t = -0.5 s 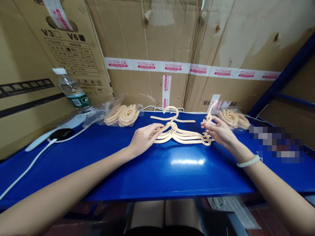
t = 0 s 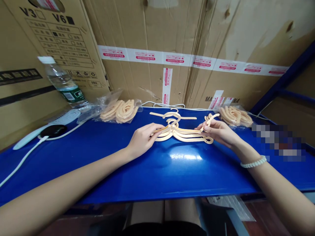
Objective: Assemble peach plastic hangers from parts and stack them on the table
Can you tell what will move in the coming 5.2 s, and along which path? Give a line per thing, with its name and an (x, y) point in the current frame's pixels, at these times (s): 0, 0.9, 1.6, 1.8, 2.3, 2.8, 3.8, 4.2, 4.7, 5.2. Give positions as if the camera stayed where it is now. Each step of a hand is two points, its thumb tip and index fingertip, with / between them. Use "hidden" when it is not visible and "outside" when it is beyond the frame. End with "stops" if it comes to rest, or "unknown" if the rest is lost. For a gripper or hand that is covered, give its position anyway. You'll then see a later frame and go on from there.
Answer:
peach plastic hanger: (173, 127) (172, 120) (171, 117) (174, 129) (174, 136) stops
peach plastic hanger: (173, 115) (173, 115) (173, 115) (173, 115) (173, 115) (173, 115) (173, 115) (173, 115) (173, 114) (187, 99)
small peach hanger end piece: (209, 119) (211, 118) (216, 124) (214, 139) (213, 144) stops
left hand: (160, 131)/(165, 129) (162, 132)/(166, 128) (156, 130)/(159, 129) (157, 138)/(158, 139) (158, 143)/(157, 145) (158, 140)/(155, 143) (156, 134)/(158, 136) (152, 126)/(154, 126) (149, 123)/(152, 122) (147, 120)/(150, 116)
right hand: (203, 128)/(203, 128) (201, 126)/(204, 128) (221, 124)/(219, 123) (219, 138)/(218, 136) (215, 144)/(217, 142) (214, 143)/(219, 141) (219, 117)/(223, 120) (206, 117)/(202, 116) (195, 119)/(192, 119) (205, 118)/(208, 119)

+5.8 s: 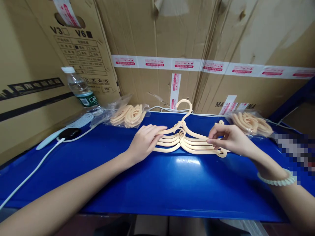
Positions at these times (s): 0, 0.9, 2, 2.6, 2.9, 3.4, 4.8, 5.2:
peach plastic hanger: (182, 123) (179, 125) (180, 125) (181, 130) (179, 121) (179, 119) (177, 137) (177, 137)
small peach hanger end piece: hidden (228, 129) (222, 126) (219, 127) (223, 123) (228, 122) (216, 145) (216, 145)
left hand: (162, 134)/(167, 130) (162, 137)/(165, 136) (160, 136)/(162, 136) (160, 137)/(163, 137) (162, 138)/(164, 137) (159, 131)/(160, 132) (157, 139)/(156, 139) (161, 142)/(162, 141)
right hand: (205, 144)/(210, 142) (225, 129)/(224, 129) (214, 129)/(214, 132) (211, 132)/(213, 135) (212, 128)/(215, 132) (228, 119)/(224, 119) (226, 128)/(222, 127) (226, 129)/(222, 132)

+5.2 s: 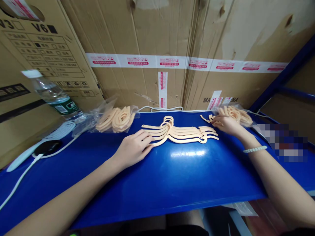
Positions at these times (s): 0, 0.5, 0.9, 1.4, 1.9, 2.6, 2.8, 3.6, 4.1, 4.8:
peach plastic hanger: (168, 133) (168, 134) (172, 128) (175, 123) stops
peach plastic hanger: (168, 136) (168, 137) (172, 131) (175, 127) (175, 127) (175, 127) (175, 127) (175, 127) (176, 127) (190, 124)
peach plastic hanger: (168, 130) (168, 130) (171, 126) (174, 121) stops
peach plastic hanger: (169, 128) (169, 127) (171, 123) (174, 118) stops
peach plastic hanger: (169, 125) (169, 124) (171, 120) (173, 116) stops
small peach hanger end piece: (206, 135) (212, 133) (210, 127) (207, 125) (207, 125) (207, 125) (207, 125) (207, 125) hidden hidden
small peach hanger end piece: (205, 139) (212, 137) (210, 129) (207, 127) (207, 127) (207, 127) (207, 127) (207, 127) (214, 127) hidden
small peach hanger end piece: hidden hidden hidden hidden hidden hidden hidden (167, 144) (144, 129) (138, 130)
left hand: (152, 144)/(153, 142) (150, 143)/(155, 131) (155, 138)/(158, 127) (159, 138)/(161, 125) (158, 143)/(164, 133) (158, 146)/(163, 140) (158, 146)/(163, 141) (172, 150)/(170, 152) (148, 127)/(146, 133) (150, 130)/(146, 132)
right hand: (213, 123)/(210, 125) (186, 139)/(183, 126) (185, 135)/(182, 123) (212, 116)/(208, 113) (216, 117)/(220, 113) (218, 116)/(220, 115) (219, 114)/(220, 116) (174, 144)/(173, 146) (191, 130)/(192, 132) (201, 133)/(200, 132)

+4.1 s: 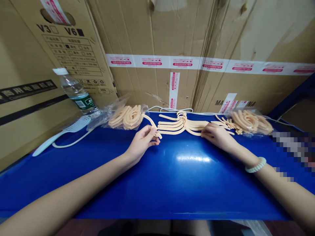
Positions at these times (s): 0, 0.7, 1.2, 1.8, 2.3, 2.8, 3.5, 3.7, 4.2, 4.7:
peach plastic hanger: (185, 129) (201, 127) (202, 133) (196, 137) (196, 137) (195, 138) (194, 129) (195, 127) (197, 133) (194, 121)
small peach hanger end piece: (154, 128) (148, 128) (151, 130) (150, 132) (149, 131) (147, 131) (147, 130) (146, 129) (147, 130) (139, 128)
left hand: (159, 127)/(156, 133) (161, 130)/(156, 132) (164, 134)/(163, 136) (161, 136)/(157, 137) (160, 137)/(155, 136) (162, 134)/(155, 135) (162, 133)/(154, 135) (161, 130)/(154, 133) (161, 134)/(154, 135) (157, 126)/(150, 128)
right hand: (201, 134)/(203, 136) (214, 138)/(212, 136) (212, 141)/(210, 138) (207, 142)/(207, 140) (207, 144)/(208, 141) (206, 145)/(207, 142) (206, 143)/(206, 143) (206, 140)/(207, 140) (208, 137)/(208, 134) (205, 137)/(205, 135)

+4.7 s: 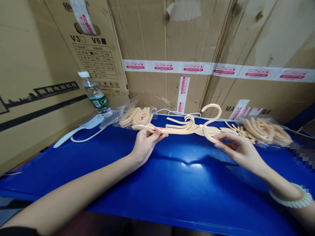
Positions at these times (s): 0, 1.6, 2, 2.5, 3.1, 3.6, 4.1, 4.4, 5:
peach plastic hanger: (202, 127) (196, 148) (196, 148) (196, 146) stops
small peach hanger end piece: hidden (248, 170) (248, 170) (246, 168) (241, 160) stops
small peach hanger end piece: (149, 129) (158, 161) (158, 161) (159, 162) (158, 154) (155, 152) stops
left hand: (165, 129)/(158, 131) (184, 177)/(189, 172) (158, 147)/(162, 144) (158, 158)/(155, 153) (156, 150)/(151, 147) (158, 145)/(158, 140) (181, 176)/(184, 176) stops
right hand: (214, 143)/(213, 141) outside (258, 131)/(252, 126) (240, 167)/(244, 165) (236, 157)/(243, 158) (238, 144)/(242, 145) (246, 132)/(245, 132) (250, 133)/(248, 134) (245, 134)/(247, 125)

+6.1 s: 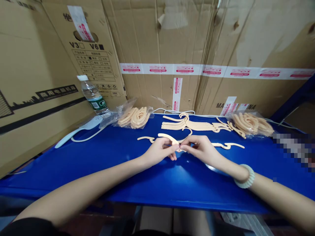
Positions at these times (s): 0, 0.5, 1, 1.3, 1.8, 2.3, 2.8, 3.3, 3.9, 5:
peach plastic hanger: (186, 126) (186, 126) (187, 121) (194, 116) (201, 123) (199, 126) (192, 130) (195, 113) (189, 141) (189, 138)
small peach hanger end piece: (218, 129) hidden hidden hidden hidden hidden hidden hidden (223, 144) hidden
small peach hanger end piece: (172, 140) (149, 123) (148, 121) (147, 122) (152, 123) (154, 124) (148, 125) (151, 122) (149, 141) (150, 141)
left hand: (183, 146)/(178, 148) (164, 125)/(157, 126) (161, 124)/(157, 125) (160, 124)/(156, 125) (162, 127)/(157, 129) (162, 129)/(159, 130) (161, 131)/(155, 131) (170, 142)/(166, 139) (182, 172)/(181, 161) (177, 159)/(174, 146)
right hand: (182, 142)/(182, 146) (206, 131)/(206, 131) (205, 130)/(208, 131) (210, 132)/(210, 129) (215, 132)/(215, 130) (214, 133)/(214, 131) (209, 135)/(210, 134) (212, 134)/(212, 131) (212, 150)/(216, 150) (209, 145)/(211, 143)

